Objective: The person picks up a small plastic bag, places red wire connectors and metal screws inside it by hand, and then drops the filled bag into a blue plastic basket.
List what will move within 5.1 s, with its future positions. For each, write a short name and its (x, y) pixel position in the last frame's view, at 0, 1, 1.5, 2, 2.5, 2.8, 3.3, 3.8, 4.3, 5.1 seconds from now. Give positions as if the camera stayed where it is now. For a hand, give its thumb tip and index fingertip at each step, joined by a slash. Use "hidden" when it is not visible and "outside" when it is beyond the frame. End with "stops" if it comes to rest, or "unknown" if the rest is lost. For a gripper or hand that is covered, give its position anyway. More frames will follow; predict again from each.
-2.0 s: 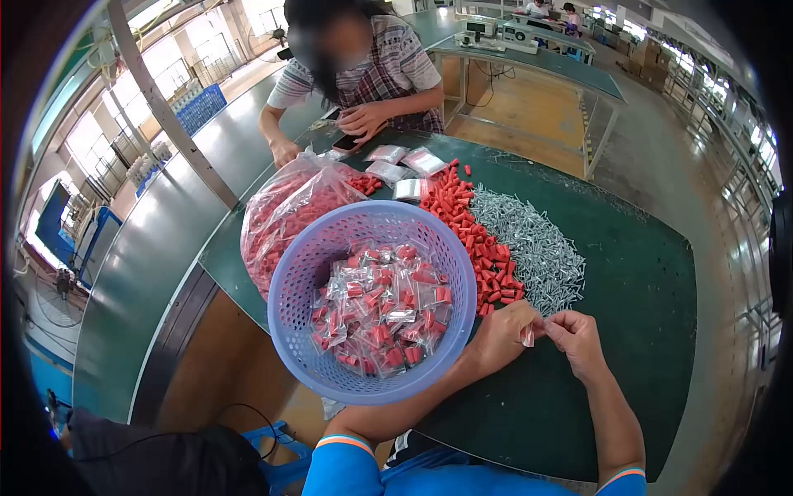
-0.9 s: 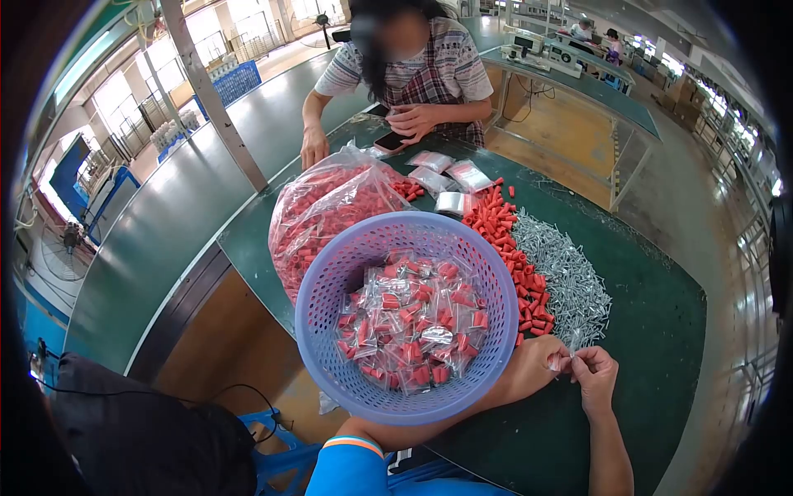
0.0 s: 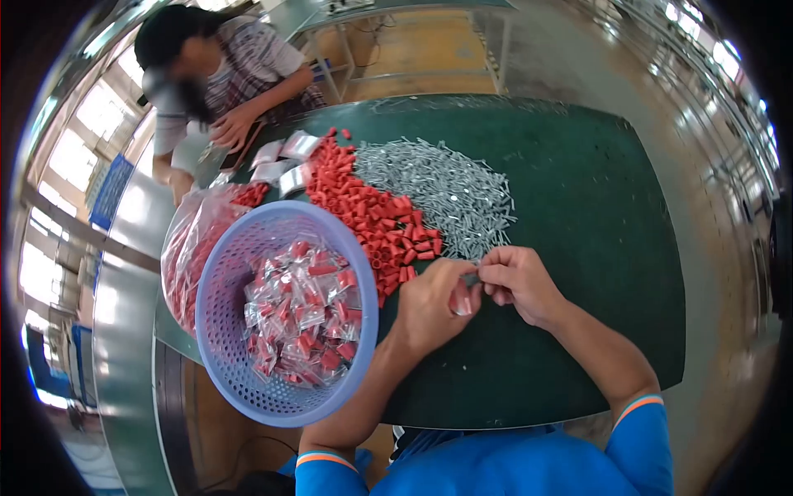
small clear zip bag: (471, 279) (469, 273) (501, 349) (496, 362) (484, 393) (474, 314) (487, 327) (478, 317) (463, 288) (464, 288)
stack of empty red-striped zip bags: (461, 301) (416, 287) (461, 335) (463, 343) (463, 363) (455, 331) (471, 347) (462, 330) (445, 313) (441, 312)
red wire connector: hidden hidden hidden hidden hidden hidden hidden (425, 259) (460, 265) (456, 274)
left hand: (473, 287)/(473, 266) (446, 266)/(445, 275) (489, 337)/(485, 337) (490, 343)/(487, 342) (489, 379)/(485, 372) (473, 330)/(471, 321) (481, 343)/(475, 332) (477, 326)/(470, 316) (455, 299)/(454, 289) (454, 296)/(456, 284)
right hand: (479, 269)/(479, 275) (498, 252)/(499, 269) (491, 324)/(490, 314) (491, 342)/(496, 333) (503, 377)/(498, 373) (475, 266)/(472, 260) (429, 259)/(409, 243) (432, 263)/(426, 254) (470, 267)/(463, 255) (464, 281)/(456, 265)

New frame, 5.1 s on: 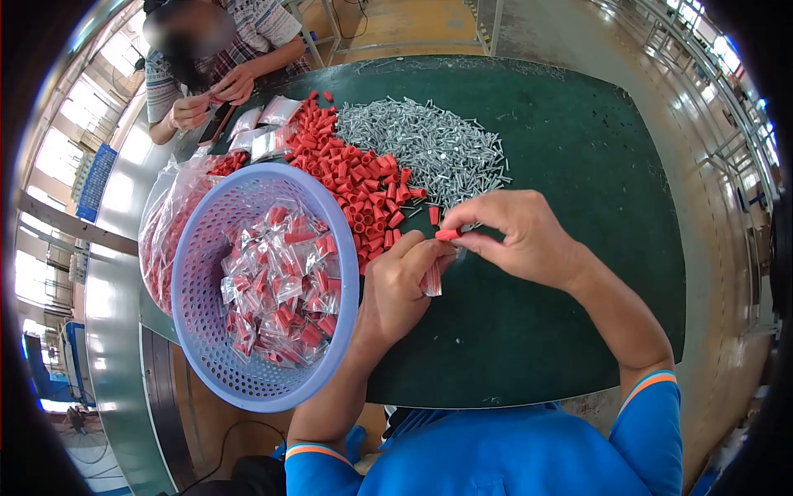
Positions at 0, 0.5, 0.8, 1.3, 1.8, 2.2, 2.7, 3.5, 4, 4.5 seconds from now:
small clear zip bag: (456, 252) (461, 256) (472, 261) (466, 258) (499, 323) (501, 325) (499, 318) (501, 321) (497, 312) (472, 276)
stack of empty red-striped zip bags: (431, 279) (431, 282) (441, 300) (432, 289) (468, 338) (475, 346) (474, 343) (476, 347) (473, 342) (446, 304)
red wire connector: (447, 234) (459, 251) (467, 256) (470, 262) hidden hidden hidden hidden hidden hidden
left hand: (445, 261)/(448, 247) (448, 263)/(450, 251) (456, 275)/(460, 265) (450, 272)/(452, 263) (478, 337)/(489, 324) (477, 342)/(489, 327) (476, 337)/(488, 322) (485, 338)/(491, 324) (479, 332)/(488, 314) (464, 290)/(465, 281)
right hand: (456, 243)/(447, 224) (478, 245)/(452, 233) (504, 219)/(475, 212) (502, 228)/(481, 230) (436, 257)/(431, 247) (411, 248)/(408, 243) (410, 245)/(413, 239) (432, 206)/(437, 197) (413, 209)/(421, 209) (452, 206)/(459, 201)

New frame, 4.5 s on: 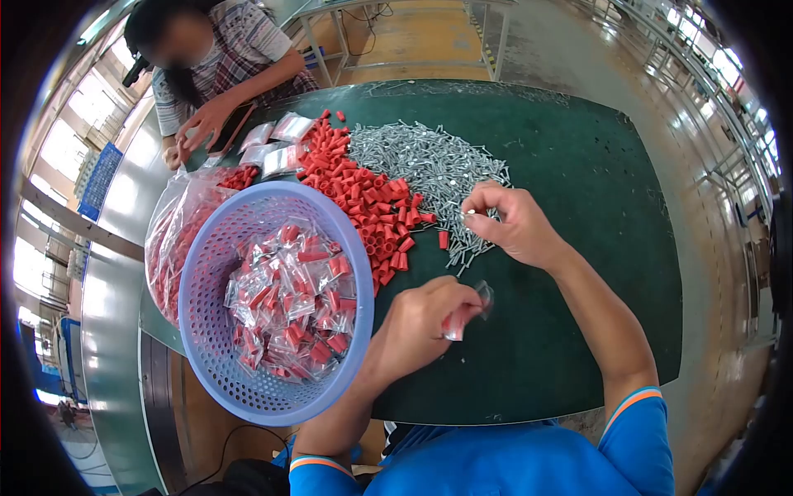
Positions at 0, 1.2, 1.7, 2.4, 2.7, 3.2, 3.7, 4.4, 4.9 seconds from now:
small clear zip bag: (481, 299) (462, 266) (449, 249) (463, 257) (456, 253) (446, 245) (435, 236) (464, 262) (468, 275)
stack of empty red-striped zip bags: (455, 325) (437, 306) (411, 278) (450, 312) (457, 325) (440, 299) (401, 275) (437, 305) (438, 306)
red wire connector: hidden (462, 269) (453, 254) hidden hidden hidden (443, 241) (463, 264) hidden
silver metal screw: (468, 215) (467, 255) hidden hidden hidden hidden hidden hidden hidden
silver metal screw: hidden hidden hidden hidden hidden hidden hidden (488, 236) (468, 264)
left hand: (472, 312)/(474, 304) (449, 288)/(455, 275) (431, 255)/(431, 257) (444, 293)/(457, 264) (456, 309)/(462, 283) (429, 283)/(439, 261) (423, 250)/(425, 253) (442, 285)/(457, 269) (449, 286)/(461, 274)
right hand: (463, 232)/(469, 228) (489, 262)/(471, 248) (479, 265)/(478, 253) (457, 285)/(461, 276) (474, 283)/(455, 274) (489, 239)/(477, 236) (449, 278)/(449, 275) (493, 237)/(489, 236) (483, 271)/(479, 259)

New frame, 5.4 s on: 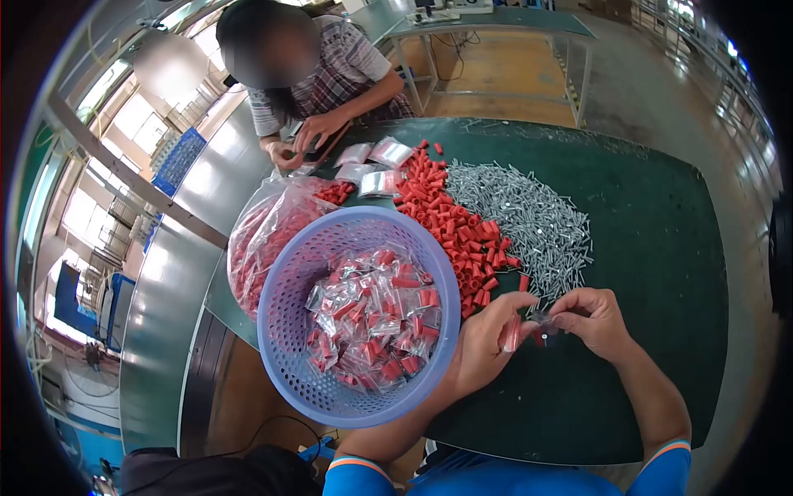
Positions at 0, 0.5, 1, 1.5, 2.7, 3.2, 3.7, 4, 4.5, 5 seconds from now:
small clear zip bag: (543, 329) (540, 309) (539, 305) (535, 303) (536, 317) (541, 315) (545, 305) (548, 303) (540, 325) (539, 326)
stack of empty red-striped zip bags: (511, 335) (507, 330) (508, 328) (505, 330) (501, 326) (498, 324) (507, 323) (511, 325) (502, 321) (504, 330)
red wire connector: hidden hidden (532, 309) (531, 308) (535, 326) (540, 325) (536, 316) (541, 313) (533, 332) hidden
left hand: (532, 329)/(531, 301) (536, 323)/(534, 314) (536, 321)/(538, 312) (536, 315)/(531, 313) (529, 314)/(526, 315) (530, 315)/(530, 313) (539, 328)/(538, 314) (543, 327)/(548, 315) (531, 319)/(536, 312) (535, 324)/(532, 322)
right hand: (551, 327)/(548, 321) (559, 303)/(555, 304) (556, 301)/(549, 300) (547, 316)/(543, 308) (554, 318)/(553, 306) (557, 305)/(561, 283) (563, 297)/(559, 282) (569, 294)/(565, 279) (552, 321)/(548, 301) (545, 323)/(547, 320)

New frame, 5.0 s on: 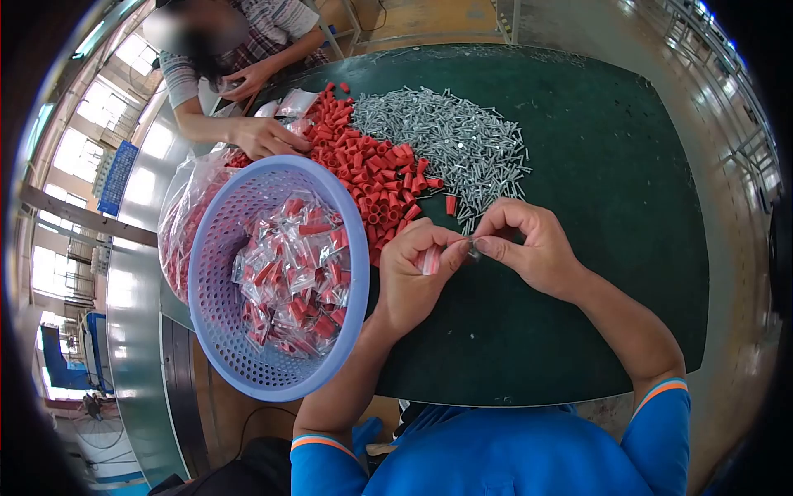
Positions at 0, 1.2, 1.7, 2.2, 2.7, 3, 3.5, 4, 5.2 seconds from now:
small clear zip bag: (472, 249) (480, 253) (488, 260) hidden hidden hidden hidden hidden hidden
small clear zip bag: hidden hidden hidden hidden (445, 261) (460, 246) (456, 233) (474, 236) (472, 228)
stack of empty red-striped zip bags: (430, 260) (443, 262) (452, 264) (446, 268) (440, 272) (455, 257) (443, 245) (431, 235) (443, 238)
left hand: (466, 247)/(463, 245) (469, 254)/(466, 247) (473, 259)/(466, 255) (417, 219)/(451, 222) (406, 205)/(455, 189) (427, 187)/(470, 179) (415, 194)/(458, 191) (466, 222)/(472, 219) (467, 224)/(462, 219)
right hand: (478, 244)/(481, 241) (486, 249)/(491, 246) (493, 256)/(502, 250) (315, 196)/(310, 175) (449, 236)/(458, 241) (468, 217)/(473, 223) (470, 212)/(473, 215) (482, 219)/(488, 225) (476, 217)/(477, 218)

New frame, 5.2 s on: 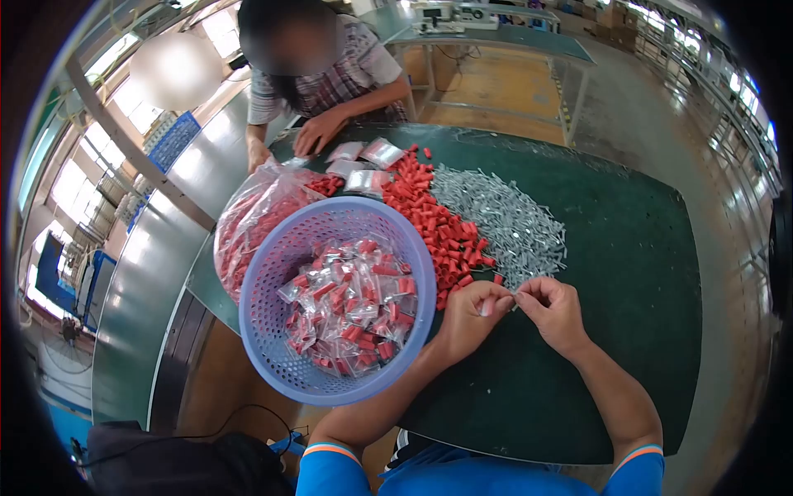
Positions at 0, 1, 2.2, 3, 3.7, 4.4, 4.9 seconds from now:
small clear zip bag: (513, 304) (515, 299) (500, 344) (496, 331) (497, 325) (497, 328) (490, 331)
stack of empty red-striped zip bags: (488, 306) (488, 312) (472, 354) (470, 341) (466, 343) (470, 351) (469, 343)
left hand: (510, 300)/(507, 295) (507, 305)/(504, 296) (487, 346)/(483, 338) (478, 330)/(482, 322) (481, 330)/(484, 323) (482, 340)/(482, 332) (481, 332)/(481, 324)
right hand: (518, 296)/(518, 297) (520, 292)/(514, 297) (499, 306)/(506, 304) (494, 321)/(500, 313) (521, 294)/(520, 285) (499, 299)/(499, 294) (489, 322)/(492, 315)

